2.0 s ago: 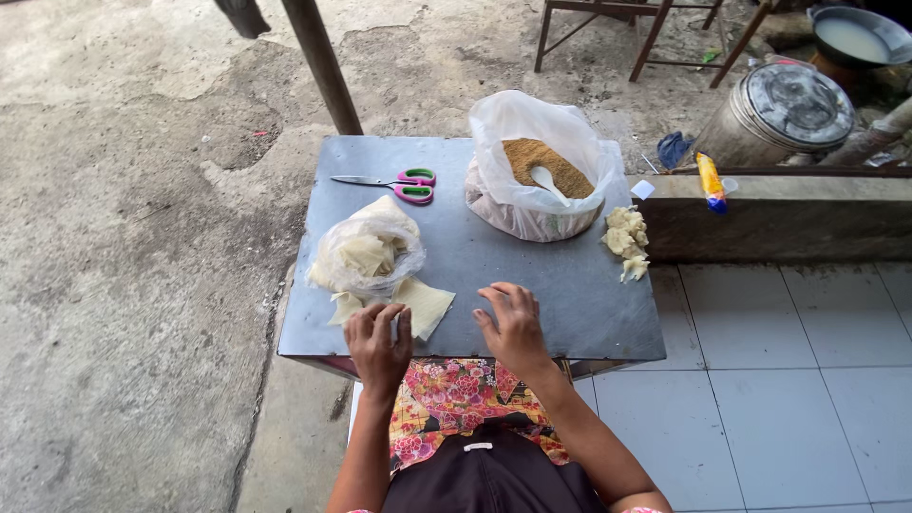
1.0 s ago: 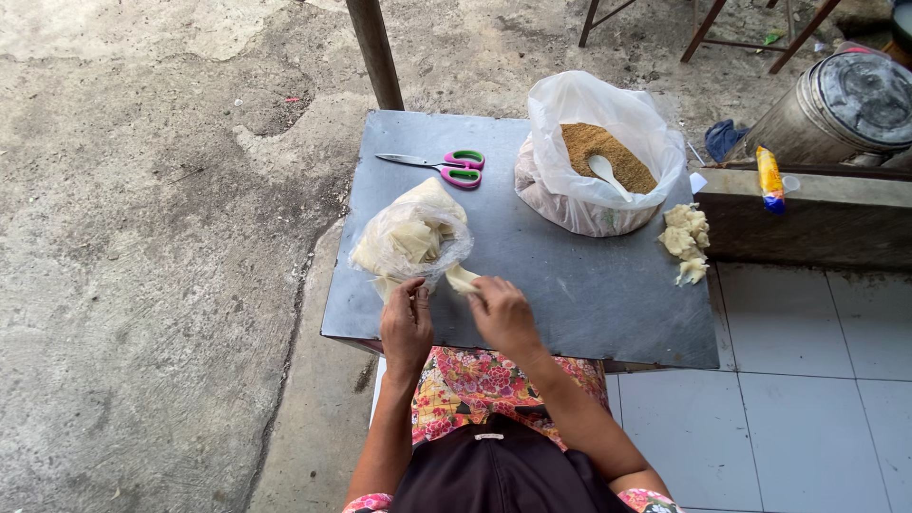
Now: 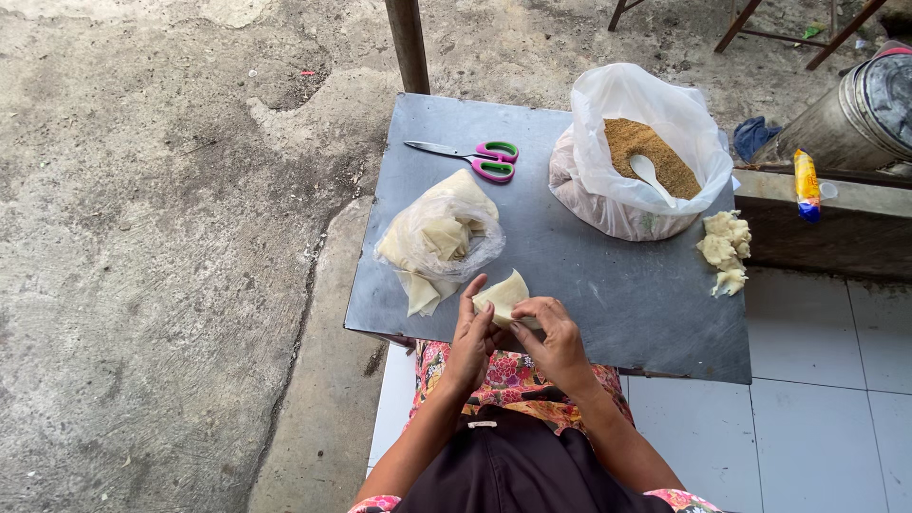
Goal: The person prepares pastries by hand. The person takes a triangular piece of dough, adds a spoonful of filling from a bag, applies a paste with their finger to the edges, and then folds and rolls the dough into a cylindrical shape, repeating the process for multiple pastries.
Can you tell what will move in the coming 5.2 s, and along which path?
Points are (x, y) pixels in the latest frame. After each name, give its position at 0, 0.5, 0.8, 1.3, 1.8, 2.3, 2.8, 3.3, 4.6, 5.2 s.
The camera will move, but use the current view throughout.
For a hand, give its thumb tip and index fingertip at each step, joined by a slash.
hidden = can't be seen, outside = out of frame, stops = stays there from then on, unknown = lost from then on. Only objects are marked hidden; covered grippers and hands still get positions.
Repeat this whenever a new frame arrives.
stack of triangular dough sheets: (503, 298) (515, 305) (521, 312) (520, 320) (497, 329) (507, 331) (531, 325) (525, 325) (476, 306) (476, 306)
left hand: (485, 303)/(483, 277) (518, 318)/(507, 285) (518, 315)/(516, 294) (504, 315)/(505, 300) (478, 323)/(474, 308) (491, 326)/(488, 309) (519, 332)/(512, 296) (521, 339)/(501, 297) (565, 345)/(570, 332) (568, 342)/(566, 328)
right hand: (513, 328)/(517, 313) (533, 321)/(531, 320) (541, 319)/(538, 318) (575, 366)/(578, 368) (550, 338)/(552, 335) (524, 369)/(525, 368) (545, 356)/(551, 339) (543, 343)/(548, 336) (681, 313)/(672, 296) (736, 310)/(716, 284)

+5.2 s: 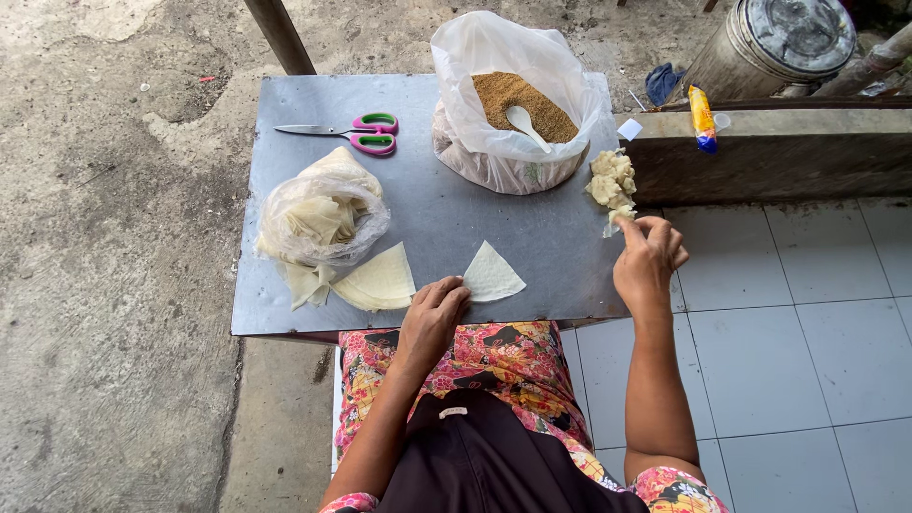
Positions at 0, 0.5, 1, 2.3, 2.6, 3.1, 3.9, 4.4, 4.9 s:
white plastic spoon: (524, 124) (524, 124) (524, 124) (530, 131) (543, 126) (548, 121) (504, 271) (499, 284) (544, 124)
left hand: (469, 301)/(465, 288) (466, 299)/(464, 290) (464, 300)/(464, 290) (470, 287)/(459, 285) (463, 285)/(452, 276) stops
right hand: (633, 247)/(613, 225) (548, 262)/(515, 250) (516, 264)/(490, 249) (550, 142)/(552, 141) (569, 134)/(566, 135) (575, 132)/(578, 130) (535, 272)/(532, 267) (528, 290)/(521, 287) (565, 139)/(570, 134)

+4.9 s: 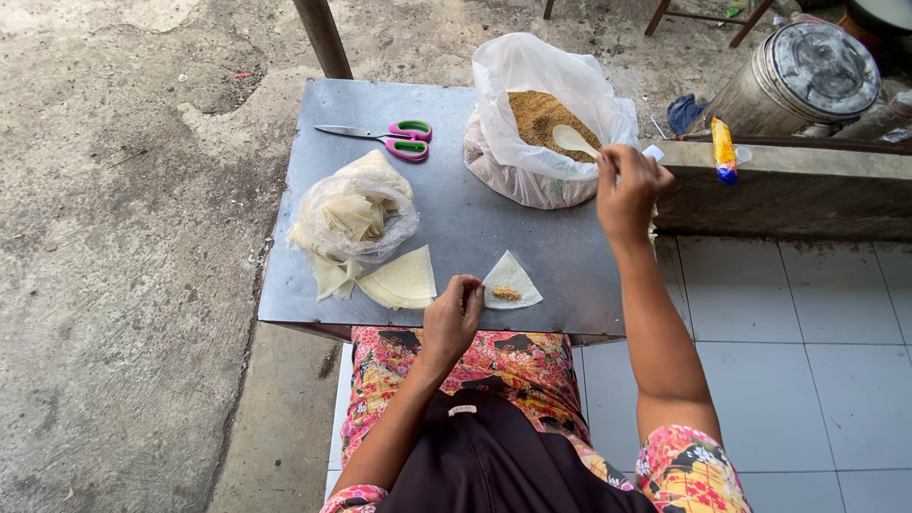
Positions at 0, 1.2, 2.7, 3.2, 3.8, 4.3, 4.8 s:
white plastic spoon: (577, 141) (553, 144) stops
left hand: (481, 289)/(475, 283) (495, 293)/(489, 281) (500, 306)/(502, 291) (495, 285)/(491, 276) (500, 292)/(496, 282) (498, 281)/(496, 278) (501, 283)/(493, 273)
right hand: (596, 156)/(602, 152) (522, 295)/(518, 288) (514, 299)/(513, 286) (515, 285)/(509, 276) (510, 291)/(507, 281) (509, 291)/(510, 282) (508, 283)/(508, 275)

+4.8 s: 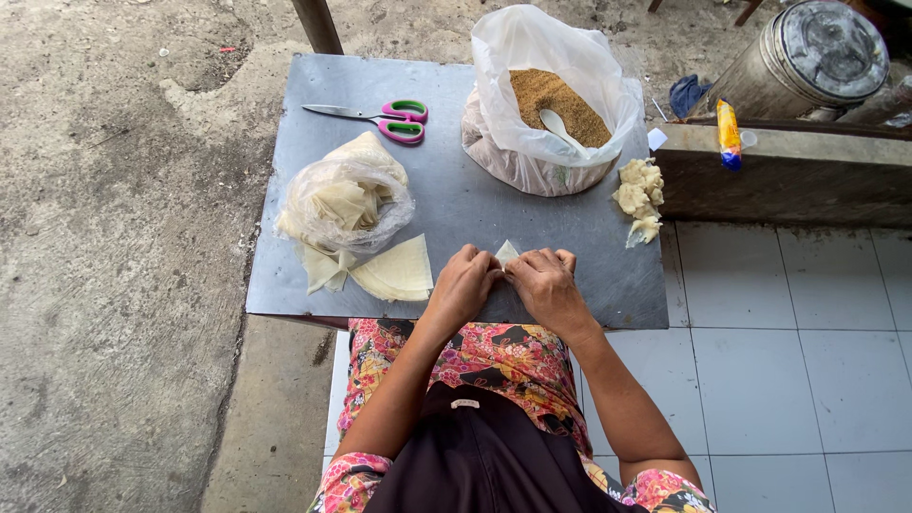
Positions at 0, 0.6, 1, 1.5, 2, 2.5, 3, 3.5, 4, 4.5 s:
single triangular dough wrapper: (506, 259) (505, 259) (507, 256) (506, 252) (501, 242) (500, 225) (507, 383) hidden hidden hidden
single triangular dough wrapper: hidden hidden hidden hidden hidden hidden hidden hidden (431, 223) (515, 220)
left hand: (501, 274)/(492, 264) (499, 270)/(492, 259) (499, 265)/(494, 259) (494, 260)/(493, 253) (483, 242)/(482, 226) (481, 243)/(482, 228) (417, 289)/(404, 266) (422, 294)/(408, 273) (428, 222)/(425, 208) (507, 210)/(504, 183)
right hand: (508, 274)/(508, 266) (509, 271)/(509, 263) (511, 269)/(511, 261) (518, 276)/(512, 251) (534, 251)/(514, 217) (516, 234)/(510, 214) (516, 388)/(512, 384) (472, 371)/(465, 359) (650, 249)/(652, 231) (633, 259)/(637, 240)

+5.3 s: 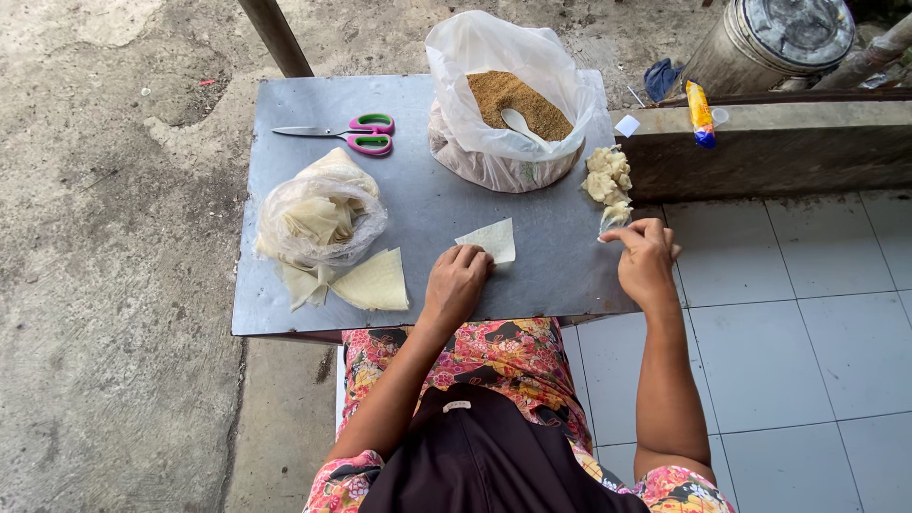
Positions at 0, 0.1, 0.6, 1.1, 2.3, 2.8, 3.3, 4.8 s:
single triangular dough wrapper: (492, 242) (493, 245) (495, 259) stops
white plastic spoon: (520, 125) (520, 125) (520, 125) (520, 125) (538, 118) (543, 122) (542, 147) (526, 125)
left hand: (490, 267)/(486, 262) (491, 267)/(487, 264) (501, 278)/(496, 273) (504, 282)/(497, 275) (481, 258)/(469, 256) (474, 258)/(467, 259) (470, 260)/(461, 259) (468, 267)/(467, 252)
right hand: (627, 248)/(604, 240) (607, 246)/(587, 237) (534, 258)/(512, 237) (528, 252)/(506, 233) (559, 131)/(561, 126) (566, 134)/(569, 130) (577, 167)/(575, 161) (529, 142)/(558, 101)

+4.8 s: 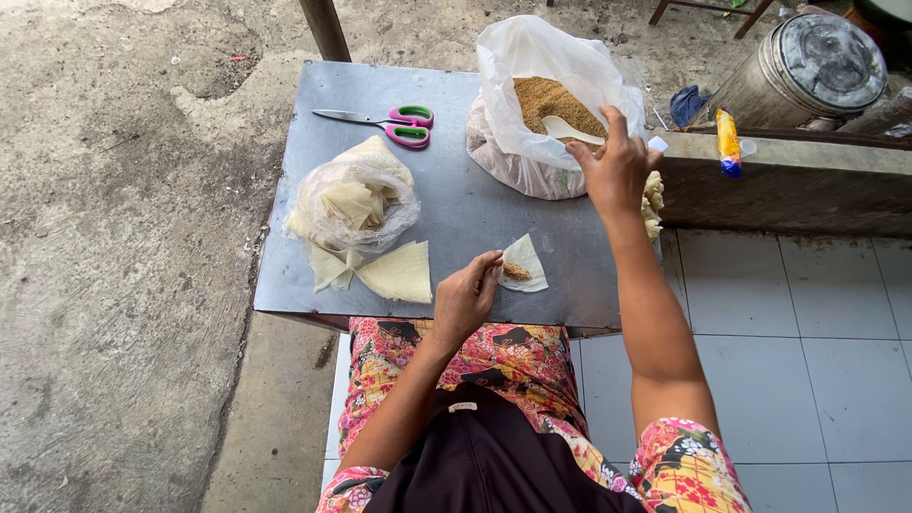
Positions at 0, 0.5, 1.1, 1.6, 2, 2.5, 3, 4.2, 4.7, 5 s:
left hand: (497, 267)/(498, 253) (505, 273)/(506, 252) (510, 273)/(509, 248) (509, 279)/(513, 267) (512, 290)/(512, 270) (515, 275)/(512, 265) (516, 263)/(510, 252) (513, 262)/(510, 254) (516, 249)/(510, 246) (516, 251)/(509, 246)
right hand: (567, 149)/(602, 110) (539, 300)/(548, 284) (532, 276)/(534, 265) (522, 281)/(522, 269) (526, 279)/(521, 268) (524, 272)/(525, 264) (529, 268)/(530, 256) (526, 270)/(528, 256) (529, 259)/(528, 248) (529, 255)/(532, 247)

